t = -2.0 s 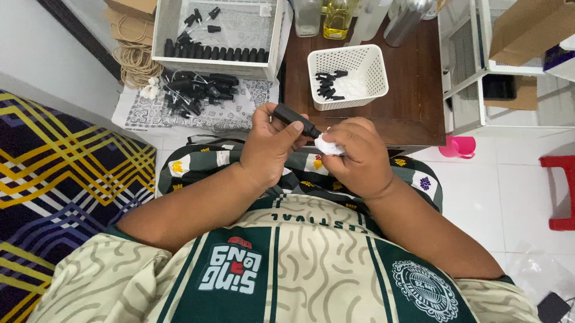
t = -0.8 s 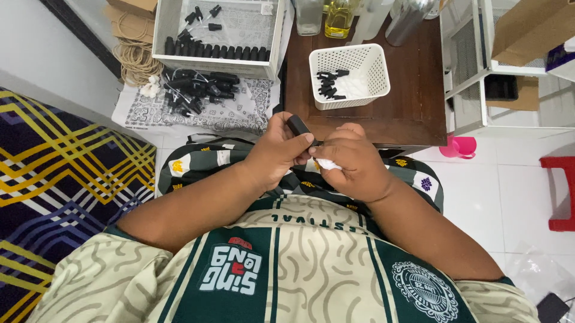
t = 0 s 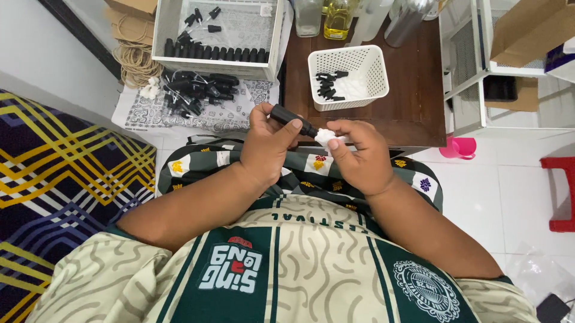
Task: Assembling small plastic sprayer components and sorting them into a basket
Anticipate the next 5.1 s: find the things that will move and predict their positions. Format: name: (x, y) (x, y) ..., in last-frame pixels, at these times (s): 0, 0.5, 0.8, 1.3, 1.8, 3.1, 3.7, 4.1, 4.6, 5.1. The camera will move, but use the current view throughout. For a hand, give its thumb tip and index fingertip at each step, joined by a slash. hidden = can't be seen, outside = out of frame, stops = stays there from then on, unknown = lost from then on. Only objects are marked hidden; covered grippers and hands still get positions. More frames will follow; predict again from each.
black spray bottle: (293, 120) (295, 120) (297, 124) (303, 131) (352, 127) (240, 46) (266, 37) (268, 42) (267, 45) (266, 50)
crumpled white tissue: (327, 138) (325, 139) (330, 141) (333, 146) (360, 147) (370, 131) stops
left hand: (296, 121)/(276, 111) (301, 123)/(276, 109) (303, 126)/(279, 113) (306, 131)/(283, 119) (268, 135)/(261, 127) (241, 62)/(240, 65) (268, 57)/(258, 65) (259, 60)/(259, 71) (264, 60)/(260, 66) (262, 57)/(257, 66)
right hand: (332, 138)/(331, 124) (325, 139)/(324, 134) (325, 141)/(328, 137) (317, 151)/(321, 128) (361, 133)/(359, 134) (377, 117)/(375, 123) (375, 121)/(372, 126) stops

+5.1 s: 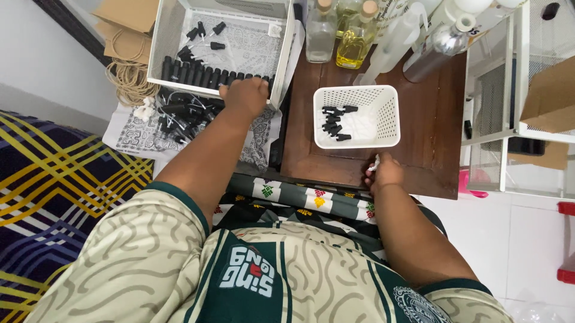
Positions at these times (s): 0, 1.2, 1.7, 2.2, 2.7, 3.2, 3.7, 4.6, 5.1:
crumpled white tissue: (375, 163) (373, 166) (386, 162) (328, 214) (330, 220) (331, 227) (318, 219) (316, 215) (310, 216)
black sprayer head with dip tube: hidden hidden (198, 126) (275, 202) (312, 205) (281, 188) (296, 202) (280, 206) (279, 209)
small clear plastic cap: hidden hidden hidden (280, 210) (317, 214) (324, 216) (309, 205) (295, 210) (293, 212)
left hand: (265, 81)/(261, 87) (215, 120)/(207, 120) (194, 124)/(199, 117) (274, 181)/(282, 189) (310, 209)/(325, 193) (276, 176)/(279, 160) (316, 215)/(311, 196) (306, 216)/(305, 196) (301, 222)/(303, 200)
right hand: (379, 155)/(376, 159) (379, 152)/(380, 155) (399, 152)/(400, 146) (318, 196)/(310, 185) (302, 214)/(311, 227) (310, 218)/(318, 219) (303, 213)/(301, 190) (314, 217)/(311, 202) (309, 218)/(309, 213)

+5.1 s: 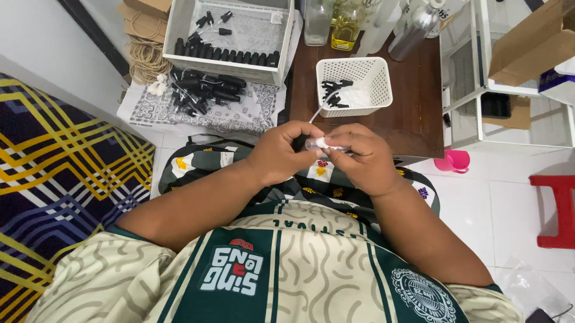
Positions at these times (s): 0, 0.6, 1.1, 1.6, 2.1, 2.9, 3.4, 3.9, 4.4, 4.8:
small clear plastic cap: (312, 144) (319, 147) (315, 141) (319, 148) (318, 134) (322, 148) (322, 138) (317, 139) (315, 142) (319, 139)
left hand: (320, 151)/(320, 133) (325, 151)/(323, 137) (319, 145)/(319, 131) (323, 154)/(325, 139) (314, 128)/(319, 126) (323, 153)/(328, 141) (320, 135)/(322, 129) (321, 146)/(325, 131) (322, 146)/(321, 134) (318, 135)/(317, 147)

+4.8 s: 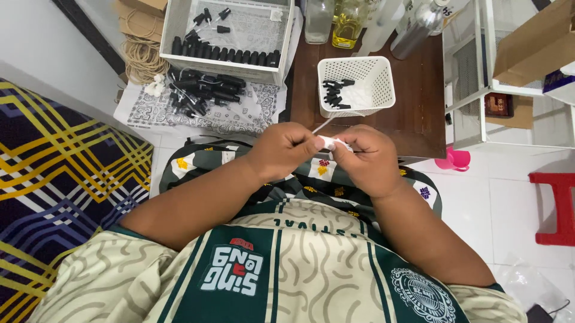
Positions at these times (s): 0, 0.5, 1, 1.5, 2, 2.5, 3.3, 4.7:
crumpled white tissue: (333, 144) (330, 143) (333, 141) (343, 123) (352, 109) (340, 113) (322, 120) (373, 120)
black sprayer head with dip tube: (304, 144) (305, 143) (305, 143) (299, 134) (295, 129) (292, 125) (289, 127) (300, 152)
small clear plastic cap: (321, 141) (319, 141) (323, 141) (319, 135) (340, 103) hidden hidden hidden
left hand: (320, 137)/(319, 149) (315, 131)/(323, 135) (325, 148)/(328, 132) (314, 136)/(317, 133) (304, 117)/(310, 119) (295, 118)/(303, 113) (289, 124)/(297, 115) (300, 134)/(316, 133)
right hand: (330, 143)/(333, 142) (330, 144)/(334, 147) (337, 139)/(338, 141) (327, 149)/(321, 128) (337, 108)/(339, 99) (364, 97)/(372, 100) (317, 116)/(315, 112) (372, 111)/(372, 106)

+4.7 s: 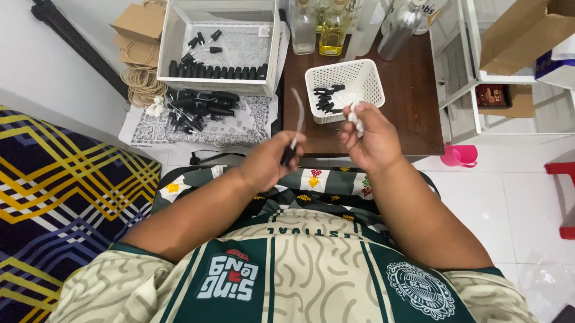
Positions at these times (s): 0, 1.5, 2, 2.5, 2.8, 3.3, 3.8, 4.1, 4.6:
crumpled white tissue: (356, 119) (320, 163) (316, 160) (318, 157) (317, 155) (324, 152) (338, 139) (340, 129) (330, 145)
black sprayer head with dip tube: (288, 155) (312, 156) (309, 153) (310, 151) (310, 150) (317, 146) (304, 140) (314, 145) (320, 157)
left hand: (287, 138)/(302, 136) (312, 151)/(311, 145) (309, 149)/(307, 145) (310, 146)/(308, 141) (308, 146)/(308, 139) (316, 142)/(317, 137) (309, 130)/(318, 125) (325, 133)/(327, 138) (326, 148)/(323, 156)
right hand: (355, 110)/(354, 106) (297, 168)/(298, 146) (290, 165)/(293, 145) (291, 162)/(296, 143) (292, 162)/(296, 144) (299, 157)/(303, 139) (329, 144)/(327, 113) (335, 136)/(338, 122) (327, 146)/(325, 141)

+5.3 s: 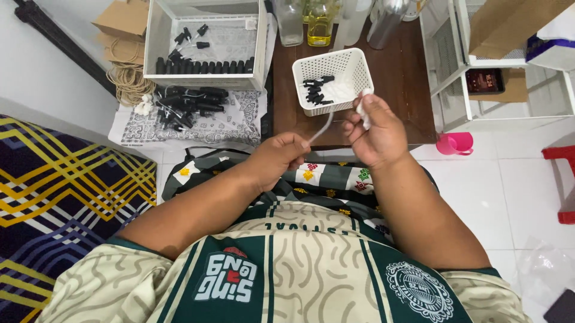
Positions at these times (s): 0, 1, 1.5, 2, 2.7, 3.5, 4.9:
crumpled white tissue: (364, 108) (334, 135) (333, 125) (309, 133) (325, 127) (355, 104) (340, 119)
right hand: (364, 95)/(362, 97) (326, 123)/(324, 123) (333, 117)/(331, 103) (309, 149)/(307, 122) (326, 125)/(324, 120) (358, 101)/(356, 101) (335, 114)/(333, 115)

